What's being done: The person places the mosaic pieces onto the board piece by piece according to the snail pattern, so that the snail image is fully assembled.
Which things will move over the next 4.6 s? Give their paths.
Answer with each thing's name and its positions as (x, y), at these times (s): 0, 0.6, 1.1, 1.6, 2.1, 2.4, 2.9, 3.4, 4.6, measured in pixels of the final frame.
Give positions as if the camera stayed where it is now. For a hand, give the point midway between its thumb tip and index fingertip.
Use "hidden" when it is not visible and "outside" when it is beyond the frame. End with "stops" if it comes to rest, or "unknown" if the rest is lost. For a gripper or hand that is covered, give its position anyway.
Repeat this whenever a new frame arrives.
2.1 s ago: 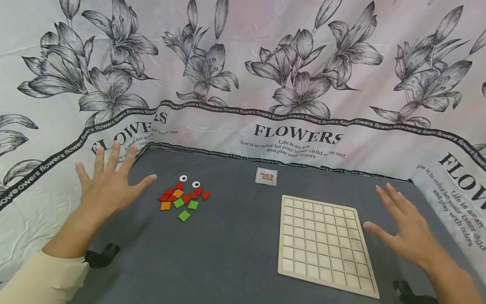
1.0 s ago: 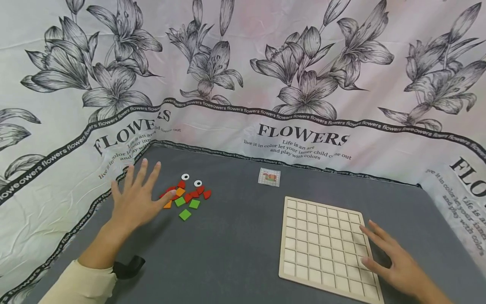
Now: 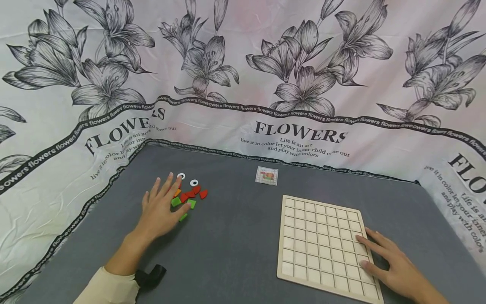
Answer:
red quarter-circle mosaic piece: (204, 194) (204, 194) (204, 194) (205, 195) (207, 199) (207, 202) (207, 200) (231, 193) (319, 210)
left hand: (191, 189) (205, 192) (207, 194) (209, 196) (212, 198) (213, 202) (213, 201) (236, 195) (323, 209)

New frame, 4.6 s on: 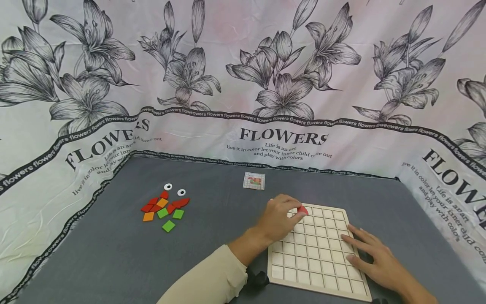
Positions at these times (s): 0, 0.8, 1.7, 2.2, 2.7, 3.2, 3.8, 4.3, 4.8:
red quarter-circle mosaic piece: (303, 210) (331, 228) (334, 233) stops
left hand: (308, 210) (335, 227) (334, 229) (332, 230) (325, 218) (296, 206) (252, 202) (220, 197) (183, 196)

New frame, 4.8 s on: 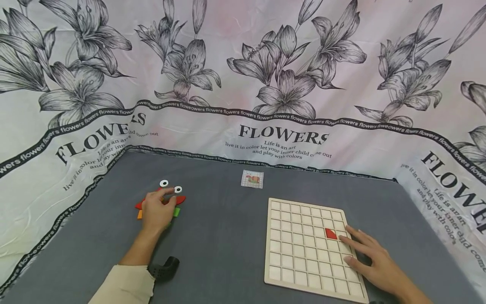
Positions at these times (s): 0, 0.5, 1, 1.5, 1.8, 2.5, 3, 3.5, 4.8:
red quarter-circle mosaic piece: (181, 199) (183, 200) (197, 206) (207, 205) (228, 208) (281, 221) (319, 229) (333, 241) (334, 243)
left hand: (180, 193) (188, 198) (202, 203) (211, 204) (232, 209) (285, 220) (321, 226) (336, 237) (335, 242)

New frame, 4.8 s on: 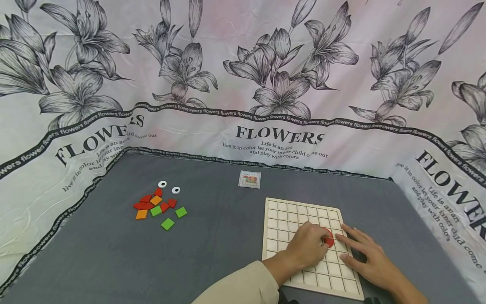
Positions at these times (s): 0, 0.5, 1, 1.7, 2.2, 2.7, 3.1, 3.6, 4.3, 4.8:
left hand: (331, 241) (331, 236) (309, 220) (247, 207) (197, 204) (150, 199) (143, 206) (146, 211) (148, 209) (146, 215)

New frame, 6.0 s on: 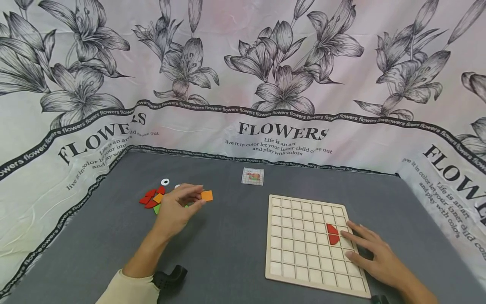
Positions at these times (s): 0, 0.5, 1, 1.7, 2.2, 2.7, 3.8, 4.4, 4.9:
orange square mosaic piece: (207, 196) (257, 202) (297, 212) (318, 225) stops
left hand: (209, 195) (258, 201) (299, 209) (321, 221) (321, 222) (322, 221) (261, 198) (197, 193) (165, 189)

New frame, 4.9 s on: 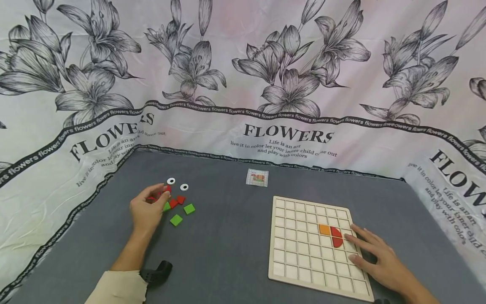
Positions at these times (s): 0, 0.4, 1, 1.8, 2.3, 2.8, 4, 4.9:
orange square mosaic piece: (165, 196) (165, 196) (165, 196) (166, 196) (167, 196) (176, 188) (256, 205) (317, 231)
left hand: (172, 188) (169, 193) (167, 194) (172, 195) (171, 194) (180, 188) (258, 204) (318, 228)

